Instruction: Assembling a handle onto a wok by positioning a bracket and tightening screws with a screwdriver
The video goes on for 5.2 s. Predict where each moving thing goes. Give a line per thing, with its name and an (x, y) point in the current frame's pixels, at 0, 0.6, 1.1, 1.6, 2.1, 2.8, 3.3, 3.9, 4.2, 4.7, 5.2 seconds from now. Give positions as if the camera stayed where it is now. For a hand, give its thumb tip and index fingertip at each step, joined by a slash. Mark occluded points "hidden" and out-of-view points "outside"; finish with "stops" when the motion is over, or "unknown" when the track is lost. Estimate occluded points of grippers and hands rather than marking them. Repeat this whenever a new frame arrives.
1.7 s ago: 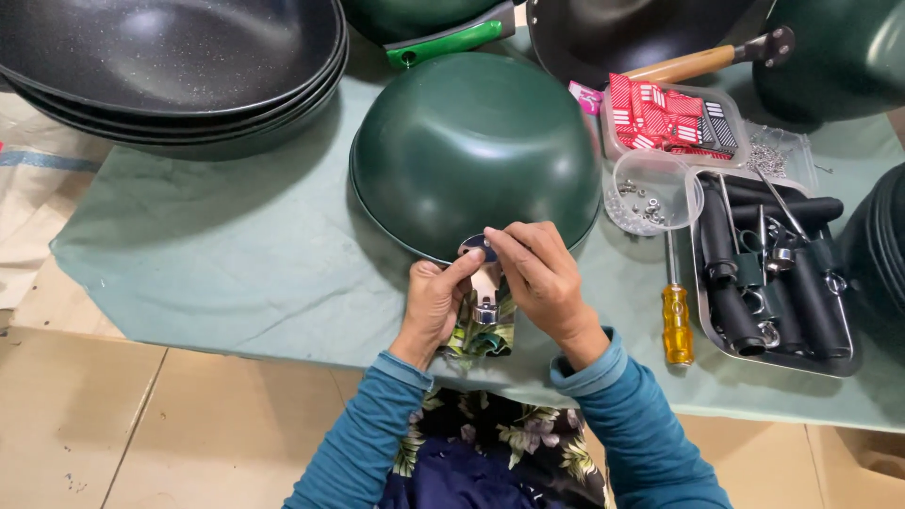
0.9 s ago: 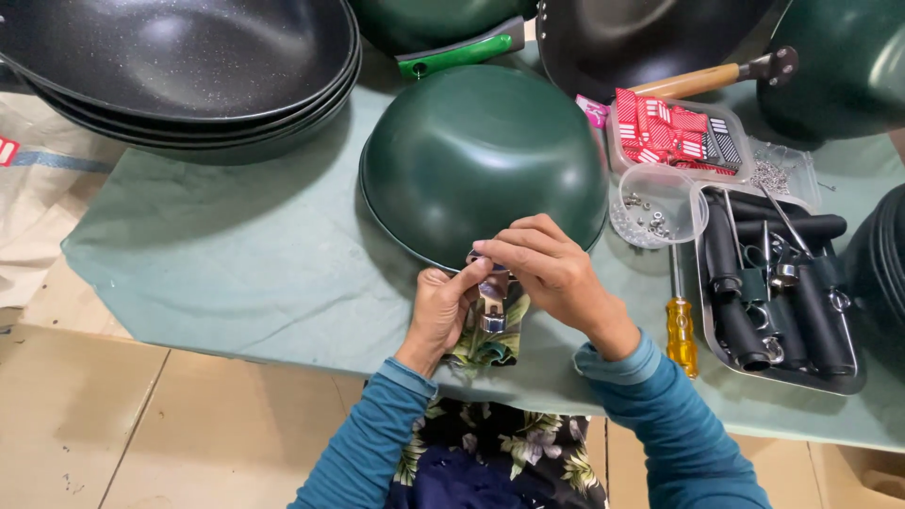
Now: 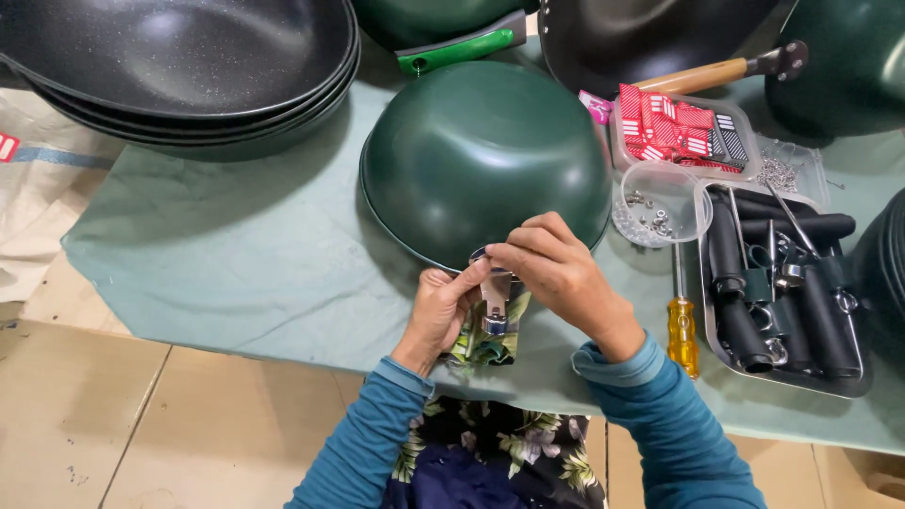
right hand: (500, 247)/(488, 249) (502, 252)/(498, 252) (525, 249)/(498, 252) (537, 244)/(515, 268) (546, 250)/(505, 254) (499, 255)/(497, 249) stops

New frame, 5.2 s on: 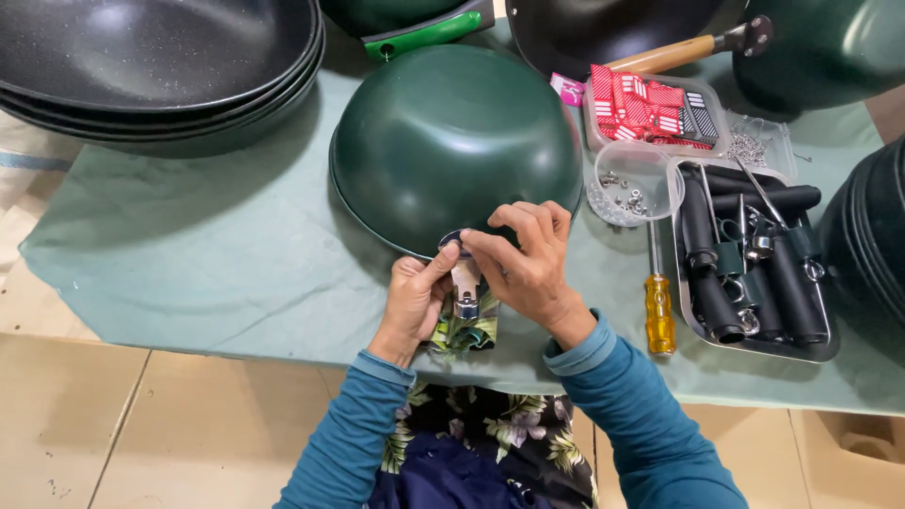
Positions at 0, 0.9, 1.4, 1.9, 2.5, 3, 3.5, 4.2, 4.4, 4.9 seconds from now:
left hand: (456, 252)/(460, 251) (456, 264)/(450, 255) (421, 283)/(424, 274) (628, 178)/(631, 181) (617, 167)/(612, 166) (602, 166)/(600, 162) stops
right hand: (470, 238)/(468, 237) (630, 155)/(629, 147) (650, 179)/(643, 168) (621, 212)/(620, 194) (621, 201)/(620, 206) (619, 198)/(618, 203) (618, 195)/(622, 194) (619, 191)/(623, 185) (618, 197)/(615, 190) (631, 187)/(622, 188)

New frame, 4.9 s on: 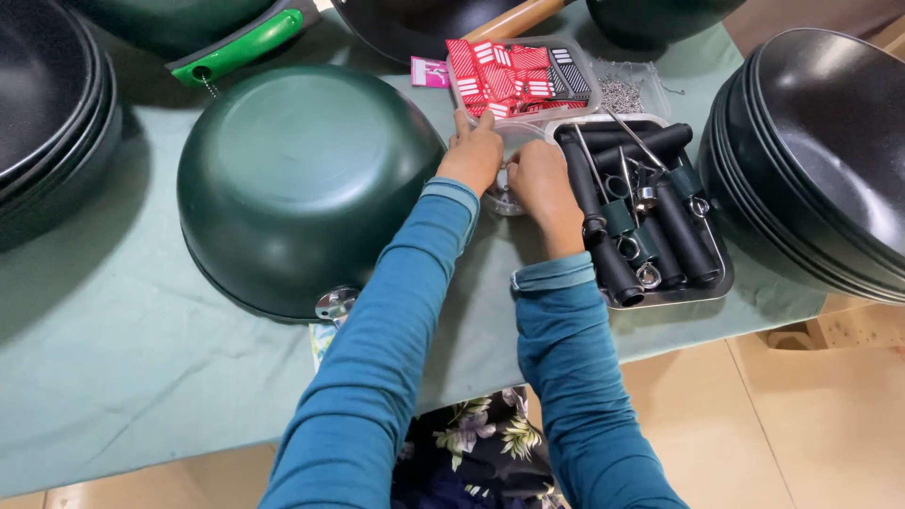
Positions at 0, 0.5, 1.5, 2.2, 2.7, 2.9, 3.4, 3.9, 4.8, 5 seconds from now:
dark green wok: (308, 192) (308, 192) (308, 192) (308, 192) (308, 192) (308, 192) (308, 192) (310, 183) (289, 187) (290, 187)
chrome handle bracket: (338, 307) (338, 307) (338, 307) (338, 307) (338, 307) (338, 307) (338, 307) (338, 316) (309, 330) (300, 330)
small steel nut: (332, 297) (332, 297) (332, 297) (332, 297) (332, 297) (332, 297) (332, 297) (337, 281) (304, 289) (298, 284)
small steel nut: hidden hidden hidden (418, 203) (324, 294) (329, 319) hidden hidden hidden hidden
left hand: (485, 150)/(489, 147) (485, 152)/(485, 144) (521, 153)/(515, 139) (415, 204)/(415, 195) (319, 300)/(329, 292) (301, 328)/(319, 319) (290, 343)/(307, 321) (312, 324)/(308, 297) (326, 295)/(257, 270) (317, 290)/(256, 266)
right hand: (516, 169)/(509, 171) (523, 142)/(516, 136) (551, 125)/(549, 108) (426, 189)/(411, 178) (327, 297)/(323, 292) (331, 312)/(328, 314) (366, 380)/(371, 375) (366, 390)/(375, 380) (382, 342)/(382, 338) (372, 331)/(366, 327)

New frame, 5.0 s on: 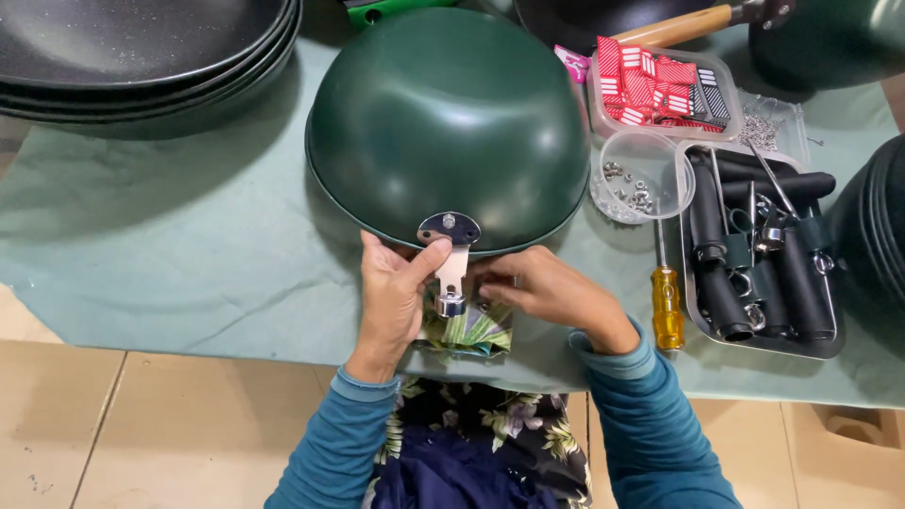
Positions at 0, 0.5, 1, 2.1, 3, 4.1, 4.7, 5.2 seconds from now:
small steel nut: hidden hidden hidden hidden hidden (484, 315) (473, 244) (467, 245)
left hand: (449, 233)/(397, 197) (452, 226)/(445, 216) (465, 226)/(459, 218) (462, 231)/(460, 224) (457, 234)/(455, 228) (453, 242)/(447, 236) (461, 239)/(454, 233) (460, 243)/(454, 237)
right hand: (475, 289)/(467, 284) (481, 246)/(484, 213) (489, 228)/(487, 198) (486, 226)/(473, 198) (493, 220)/(482, 190) (486, 317)/(480, 310) (486, 245)/(476, 235) (474, 250)/(467, 239)

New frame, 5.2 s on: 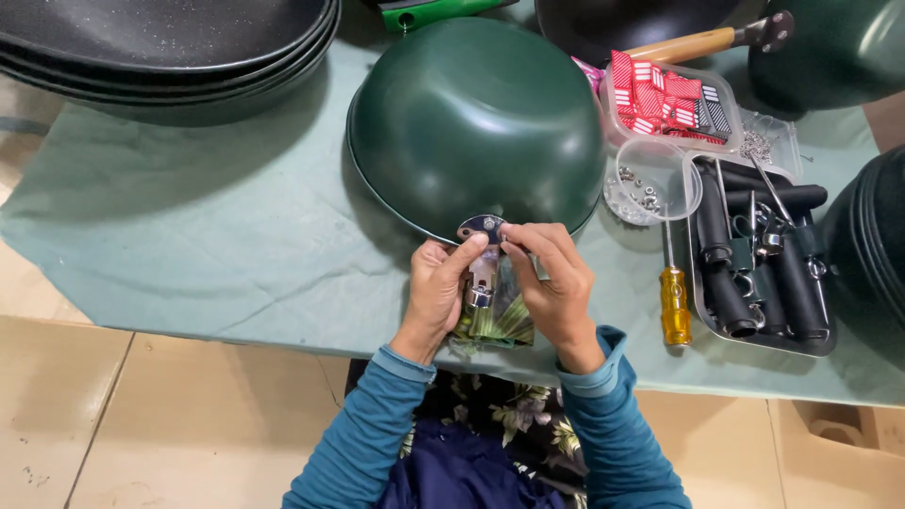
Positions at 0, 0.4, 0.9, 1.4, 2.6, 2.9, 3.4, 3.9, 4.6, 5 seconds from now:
small steel nut: (488, 222) (487, 221) (484, 222) (482, 222) (477, 221) (475, 219) (477, 220) (478, 219) (476, 224) (469, 237)
left hand: (488, 235)/(482, 229) (486, 235)/(479, 230) (486, 231)/(480, 228) (487, 231)/(480, 227) (478, 232)/(468, 228) (475, 235)/(466, 230) (481, 229)/(472, 224) (483, 229)/(477, 224) (481, 236)/(476, 229) (459, 270)/(452, 246)
right hand: (508, 239)/(504, 227) (504, 238)/(500, 230) (495, 236)/(496, 230) (489, 240)/(496, 231) (545, 241)/(505, 232) (544, 241)/(500, 236) (506, 236)/(501, 230) (501, 235)/(506, 232) (497, 243)/(502, 243) (493, 249)/(500, 254)

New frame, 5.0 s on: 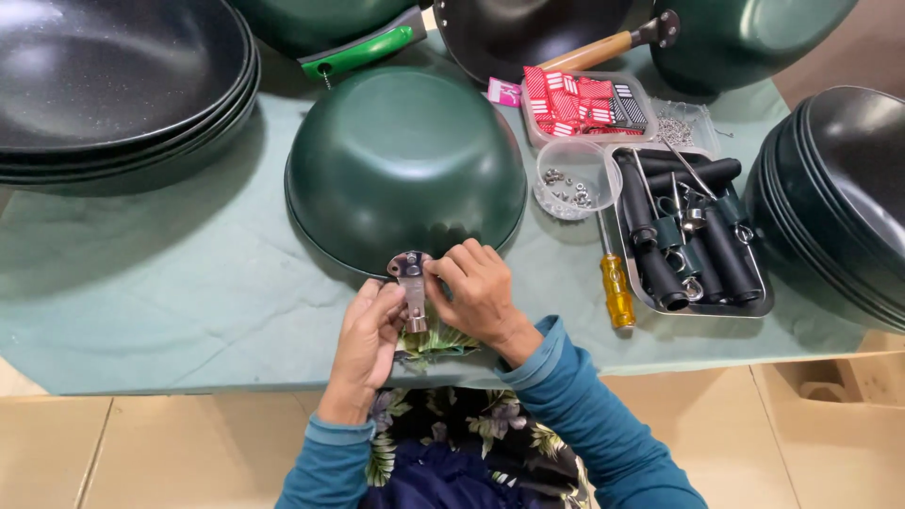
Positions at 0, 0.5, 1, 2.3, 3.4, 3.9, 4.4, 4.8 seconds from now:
small steel screw: hidden hidden hidden hidden (402, 245) (401, 258) (407, 258) (426, 238)
left hand: (405, 292)/(399, 270) (398, 308)/(384, 271) (548, 173)/(561, 168) (572, 160)/(570, 148) (399, 248)/(397, 242) (397, 264)/(404, 260) (401, 261)/(410, 254) (418, 239)/(428, 233)
right hand: (424, 266)/(433, 271) (433, 266)/(437, 264) (570, 166)/(568, 162) (583, 171)/(579, 175) (424, 236)/(419, 229) (404, 263)/(399, 255) (411, 257)/(407, 245) (427, 240)/(425, 226)

